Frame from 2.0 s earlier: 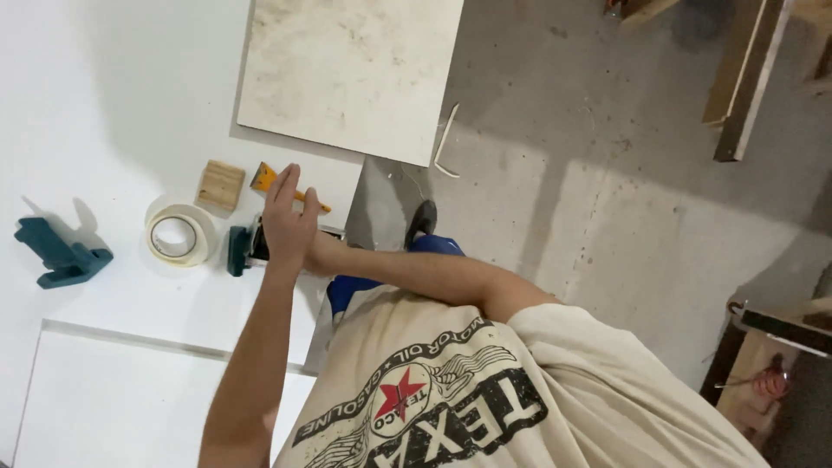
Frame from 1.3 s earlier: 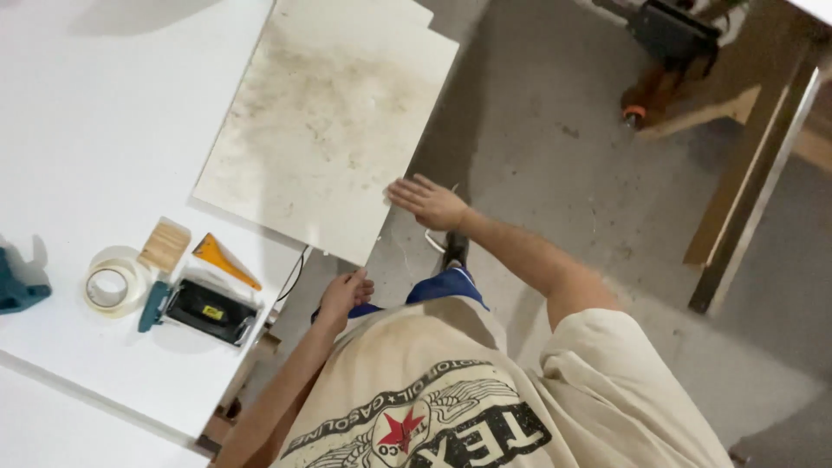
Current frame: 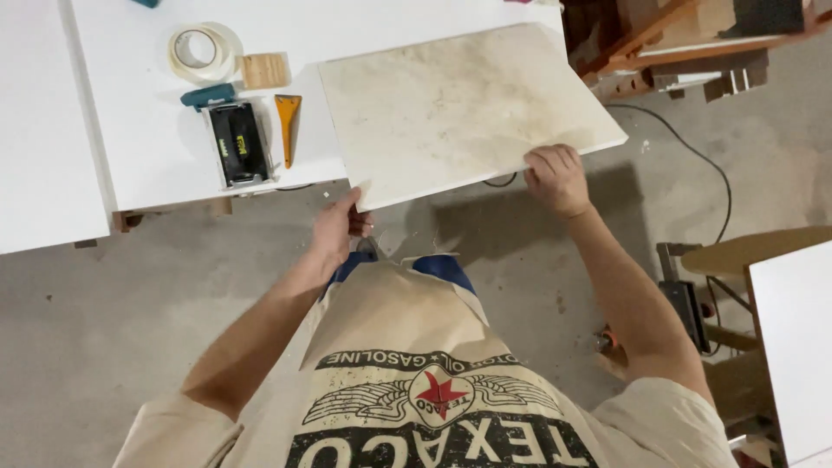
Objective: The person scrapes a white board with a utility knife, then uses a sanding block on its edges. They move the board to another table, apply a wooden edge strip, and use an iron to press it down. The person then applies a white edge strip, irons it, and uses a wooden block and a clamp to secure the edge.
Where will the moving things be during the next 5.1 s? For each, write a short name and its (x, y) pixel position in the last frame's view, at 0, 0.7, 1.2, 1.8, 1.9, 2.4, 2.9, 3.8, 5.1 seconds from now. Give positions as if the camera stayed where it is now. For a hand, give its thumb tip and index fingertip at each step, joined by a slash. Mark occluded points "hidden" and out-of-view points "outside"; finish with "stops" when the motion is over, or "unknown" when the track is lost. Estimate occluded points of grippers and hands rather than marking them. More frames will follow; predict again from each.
white board with one stained face: (462, 114) (480, 47) (430, 26) (482, 37) (458, 33) (66, 188) (39, 207) (43, 129) (15, 127)
left hand: (358, 188)/(365, 209) (476, 18)/(479, 4) outside (385, 219)/(389, 226) (406, 220)/(409, 228) (154, 326)/(165, 308) outside outside outside
right hand: (528, 166)/(526, 157) (503, 19)/outside outside (518, 6)/outside (488, 17)/outside outside/(1, 163) (41, 198)/(81, 181) (49, 120)/(78, 120) (23, 157)/(53, 160)

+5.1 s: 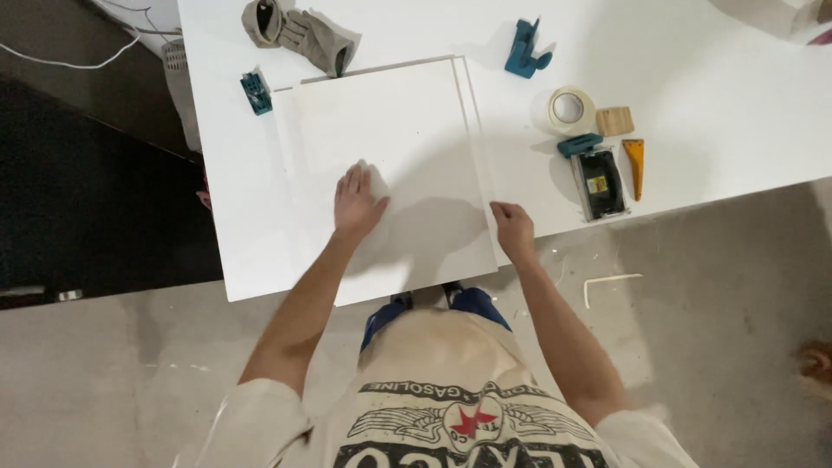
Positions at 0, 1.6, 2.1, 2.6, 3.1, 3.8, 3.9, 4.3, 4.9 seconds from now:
left hand: (384, 195)/(363, 171) outside outside unknown
right hand: (494, 204)/(495, 205) outside outside outside outside outside outside outside outside

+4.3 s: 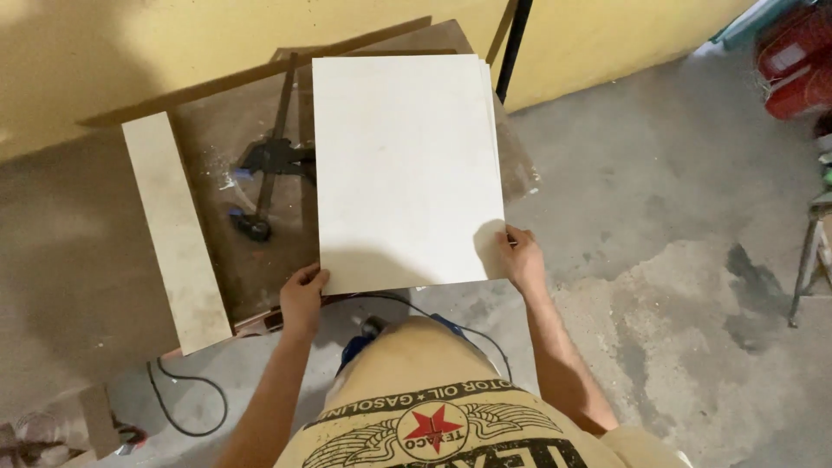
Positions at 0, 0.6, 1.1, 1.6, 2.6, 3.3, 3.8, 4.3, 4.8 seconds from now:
off-white board with brown edges: (407, 172) (401, 168) (408, 169) (318, 192) outside outside outside outside outside
left hand: (325, 271)/(316, 268) (307, 248)/(297, 250) (323, 254)/(306, 259) (288, 341)/(281, 348) outside outside outside outside outside
right hand: (499, 235)/(505, 230) (505, 213)/(500, 219) (500, 185)/(501, 194) (438, 185)/(439, 193) outside outside outside outside outside

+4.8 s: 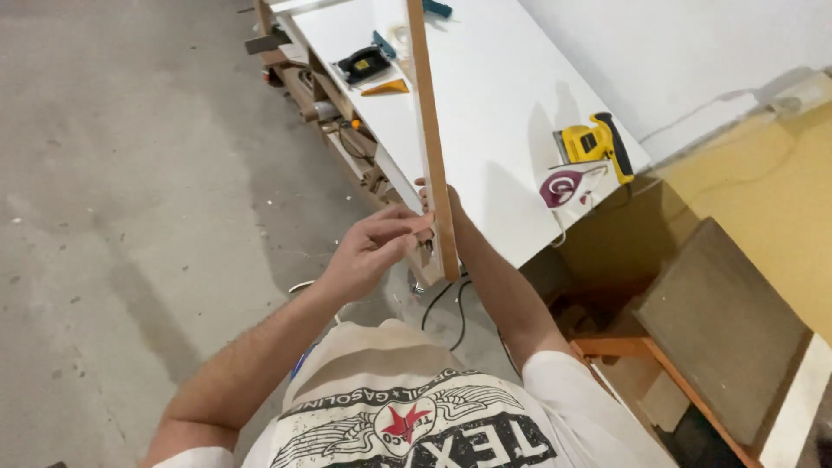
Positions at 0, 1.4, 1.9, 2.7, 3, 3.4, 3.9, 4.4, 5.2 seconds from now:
off-white board with brown edges: (429, 130) (413, 108) (354, 86) (500, 122) (504, 108) (501, 119) (503, 88) (500, 87) (483, 133)
cream edge banding strip: hidden hidden (421, 77) (530, 104) (519, 88) (521, 107) (533, 81) (521, 86) (492, 129)
left hand: (413, 239)/(433, 225) (317, 166)/(300, 175) (351, 208)/(350, 218) (419, 42)/(416, 25) (434, 45)/(433, 32) (431, 62)/(426, 43) (435, 29)/(431, 26) (438, 13)/(436, 19) (415, 38)/(415, 28)
right hand: (442, 165)/(422, 180) (492, 166)/(496, 166) (455, 154)/(467, 156) (545, 127)/(564, 126) (548, 123)/(564, 124) (544, 129)/(559, 122) (495, 91)/(520, 63) (482, 92)/(506, 67) (648, 204)/(653, 205)

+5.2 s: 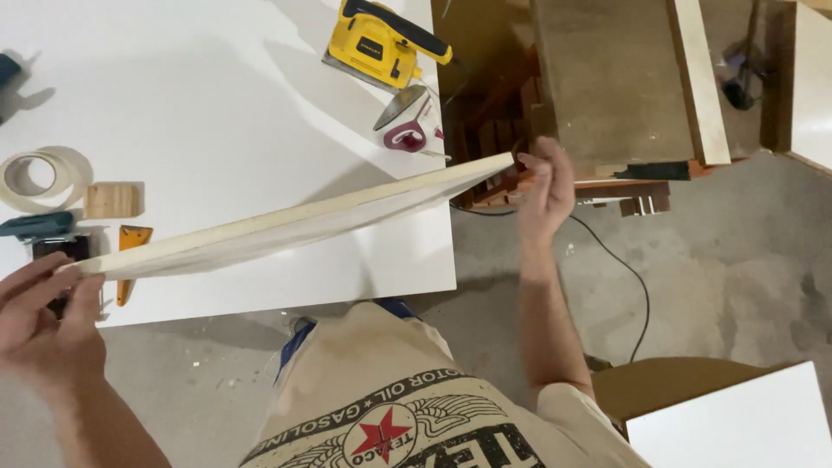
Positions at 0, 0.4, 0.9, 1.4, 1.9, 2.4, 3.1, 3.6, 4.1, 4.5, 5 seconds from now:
off-white board with brown edges: (306, 227) (282, 236) (341, 205) (351, 185) (316, 211) (329, 229) (327, 233) (323, 236) (321, 237) (322, 231) (313, 235)
purple and white clothes iron: (411, 122) (411, 122) (520, 80) (274, 244) outside outside outside outside outside outside outside
cream edge banding strip: (306, 212) (285, 227) (336, 190) (275, 195) (122, 237) (112, 254) (108, 257) (110, 259) (107, 260) (115, 251) (101, 256)
left hand: (97, 270)/(77, 270) (67, 287)/(60, 285) (112, 257)/(70, 244) (120, 250)/(95, 232) (122, 262)/(103, 244) (122, 262)/(102, 245) (117, 266)/(99, 249) (120, 269)/(99, 251) (118, 268)/(98, 252) (118, 268)/(98, 250) (107, 272)/(86, 251)
right hand: (541, 163)/(540, 144) (431, 158)/(437, 133) (533, 85)/(547, 61) (349, 149)/(397, 122) (93, 256)/(168, 212) (33, 263)/(109, 212) (42, 258)/(113, 211) (50, 257)/(118, 213) (46, 259)/(116, 215) (66, 252)/(137, 207) (68, 255)/(140, 211)

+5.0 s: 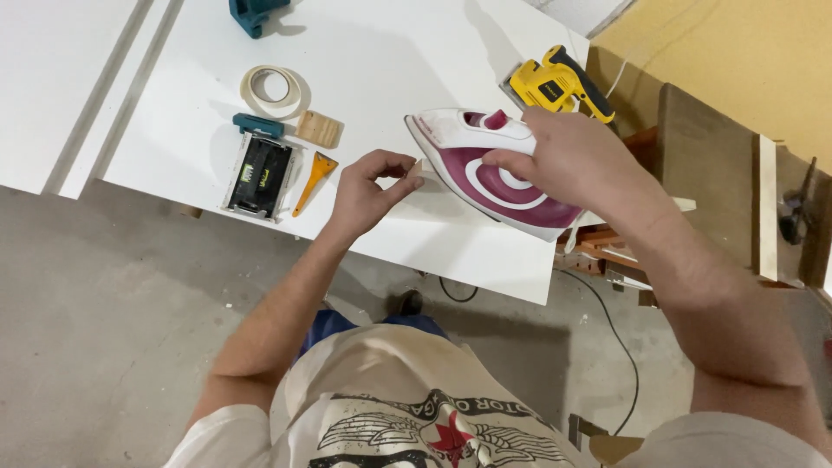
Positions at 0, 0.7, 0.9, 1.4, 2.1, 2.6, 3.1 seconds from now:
off-white board with brown edges: (462, 218) (459, 202) stops
purple and white clothes iron: (497, 170) (522, 172) (523, 172) (547, 173) (583, 178) (603, 182) (620, 187)
cream edge banding strip: (424, 168) (444, 164) (447, 162) (476, 158) (540, 151) (588, 151) (625, 144)
left hand: (421, 182)/(414, 161) (422, 164)/(425, 160) (433, 156)/(436, 154) (456, 149)/(461, 144) (523, 130)/(522, 136) (568, 116)/(571, 122) (609, 97)/(612, 97)
right hand: (496, 155)/(532, 144) (522, 156)/(553, 148) (524, 158)/(555, 147) (546, 160)/(577, 153) (570, 169)/(607, 161) (591, 174)/(627, 165) (611, 179)/(645, 168)

